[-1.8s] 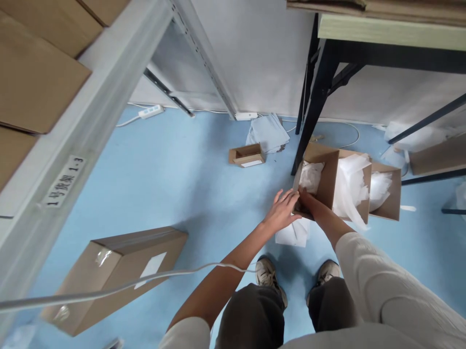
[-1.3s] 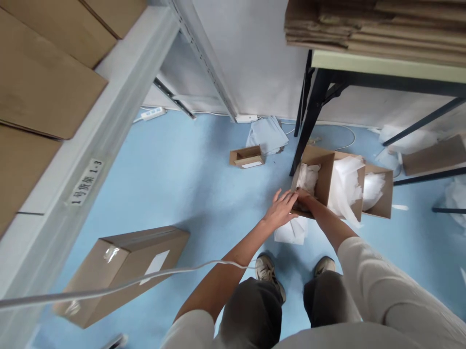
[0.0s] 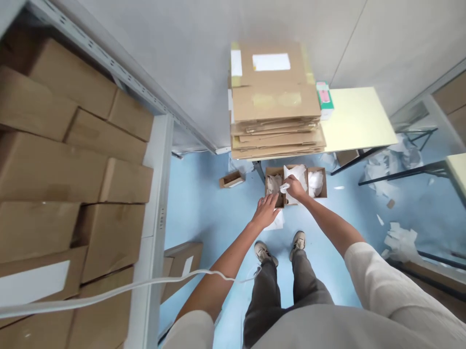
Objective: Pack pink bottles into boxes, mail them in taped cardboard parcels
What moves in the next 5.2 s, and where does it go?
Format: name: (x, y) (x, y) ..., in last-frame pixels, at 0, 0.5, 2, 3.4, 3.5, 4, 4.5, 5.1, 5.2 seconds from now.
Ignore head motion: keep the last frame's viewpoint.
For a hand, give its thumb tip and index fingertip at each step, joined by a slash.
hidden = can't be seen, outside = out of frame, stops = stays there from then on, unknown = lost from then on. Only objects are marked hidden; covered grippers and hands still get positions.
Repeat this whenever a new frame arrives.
crumpled white packing paper: (285, 186) (334, 187) outside outside stops
left hand: (278, 209)/(280, 194) (335, 206)/(340, 185) outside outside outside outside outside outside outside
right hand: (289, 188)/(282, 185) (349, 194)/(342, 189) unknown

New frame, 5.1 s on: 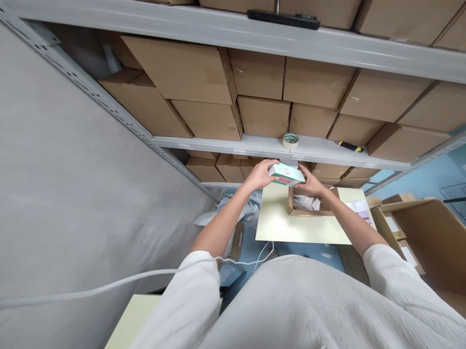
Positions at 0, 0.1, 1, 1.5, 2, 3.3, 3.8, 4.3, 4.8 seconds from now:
white, green and pink product box: (287, 174) (294, 178) (311, 202) (312, 203) (312, 203) hidden hidden hidden hidden
orange and blue tape dispenser: hidden hidden hidden (346, 215) (346, 215) (345, 213) (344, 215) (348, 198) (322, 192)
left hand: (277, 178)/(279, 164) (285, 182)/(287, 167) (297, 197)/(301, 193) (292, 190)/(290, 185) (293, 212)/(296, 193) (306, 208)/(308, 199) stops
right hand: (295, 186)/(297, 165) (302, 189)/(302, 171) (323, 200)/(321, 195) (337, 191)/(335, 189) (329, 191)/(328, 186) (341, 217)/(344, 219) (345, 221)/(343, 219) (353, 203)/(349, 202) (326, 190)/(323, 189)

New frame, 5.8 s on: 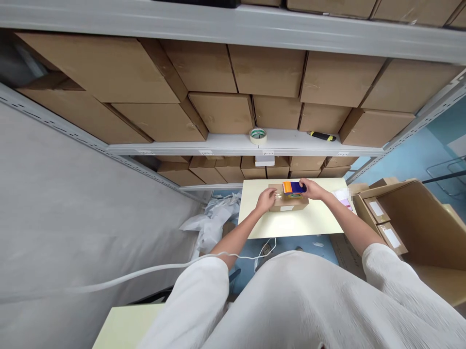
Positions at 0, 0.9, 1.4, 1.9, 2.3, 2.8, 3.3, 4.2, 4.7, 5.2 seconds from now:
orange and blue tape dispenser: (294, 188) (293, 189) (292, 190) (293, 188) (294, 188) (291, 188) (290, 187) (295, 190) (316, 191) (327, 191)
left hand: (275, 194)/(278, 191) (280, 193)/(276, 185) (273, 188)/(264, 180) (262, 190)/(253, 184) (261, 193)/(253, 189) (264, 194)/(256, 193) (268, 196)/(261, 193) (270, 198)/(276, 192) stops
right hand: (303, 194)/(303, 187) (301, 195)/(295, 184) (300, 195)/(292, 184) (302, 194)/(295, 184) (303, 193)/(295, 183) (300, 193)/(292, 182) (299, 193)/(292, 182) (306, 193)/(302, 189) (326, 194)/(322, 190) (336, 195)/(333, 190)

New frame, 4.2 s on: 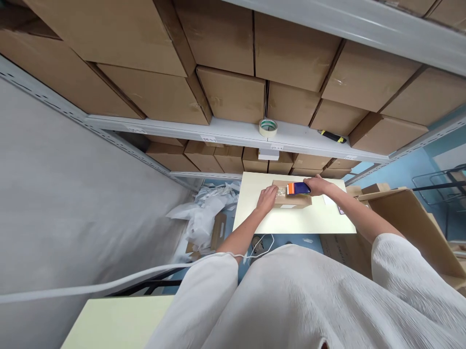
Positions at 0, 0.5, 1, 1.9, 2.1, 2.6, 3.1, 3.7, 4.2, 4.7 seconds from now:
orange and blue tape dispenser: (299, 189) (319, 193) (329, 193) (319, 194) (319, 194) (317, 198) (316, 178) (315, 145) (299, 137) (302, 135)
left hand: (273, 195)/(279, 189) (270, 197)/(278, 188) (271, 196)/(279, 188) (273, 196)/(280, 187) (272, 197)/(279, 188) (272, 196)/(280, 188) (272, 196)/(279, 188) (272, 197)/(280, 188) (272, 200)/(280, 192) (289, 201)/(298, 196)
right hand: (311, 194)/(306, 189) (329, 196)/(325, 192) (338, 198)/(335, 193) (326, 198)/(322, 193) (325, 198)/(322, 194) (324, 203)/(319, 197) unknown

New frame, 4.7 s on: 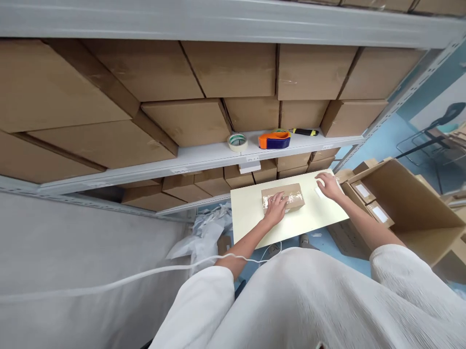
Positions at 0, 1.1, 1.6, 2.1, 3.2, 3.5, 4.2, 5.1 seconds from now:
left hand: (281, 206)/(289, 198) (318, 202)/(320, 197) (317, 202)/(319, 197) (318, 188)/(317, 182) (320, 183)/(321, 184) (317, 181)/(318, 183) (311, 180)/(312, 181) (318, 184)/(318, 181)
right hand: (318, 181)/(314, 178) (319, 193)/(313, 186) (321, 190)/(313, 187) (327, 186)/(317, 176) (324, 181)/(322, 183) (323, 182)/(321, 182) (327, 185)/(327, 185) (320, 182)/(320, 183)

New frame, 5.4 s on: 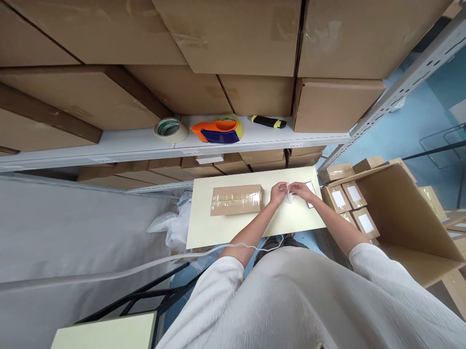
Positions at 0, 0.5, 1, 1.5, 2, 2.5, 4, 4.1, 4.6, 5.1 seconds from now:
white shipping label: (289, 195) (287, 189) (287, 187) (289, 193) (289, 194) (289, 193) (290, 189) (289, 188) (284, 181) (274, 170)
left hand: (288, 189)/(287, 185) (287, 188)/(285, 184) (288, 188)/(286, 184) (289, 188)/(287, 185) (291, 188)/(289, 185) (290, 187)/(290, 184) (288, 187)/(289, 184) (285, 187)/(286, 184) (274, 181)/(272, 176) (264, 173)/(261, 168)
right hand: (287, 189)/(289, 190) (286, 190)/(289, 191) (287, 192)/(290, 192) (289, 190)/(290, 191) (288, 189)/(291, 190) (289, 188)/(290, 189) (291, 188)/(293, 190) (293, 188)/(295, 191) (302, 193)/(304, 194) (306, 194)/(307, 194)

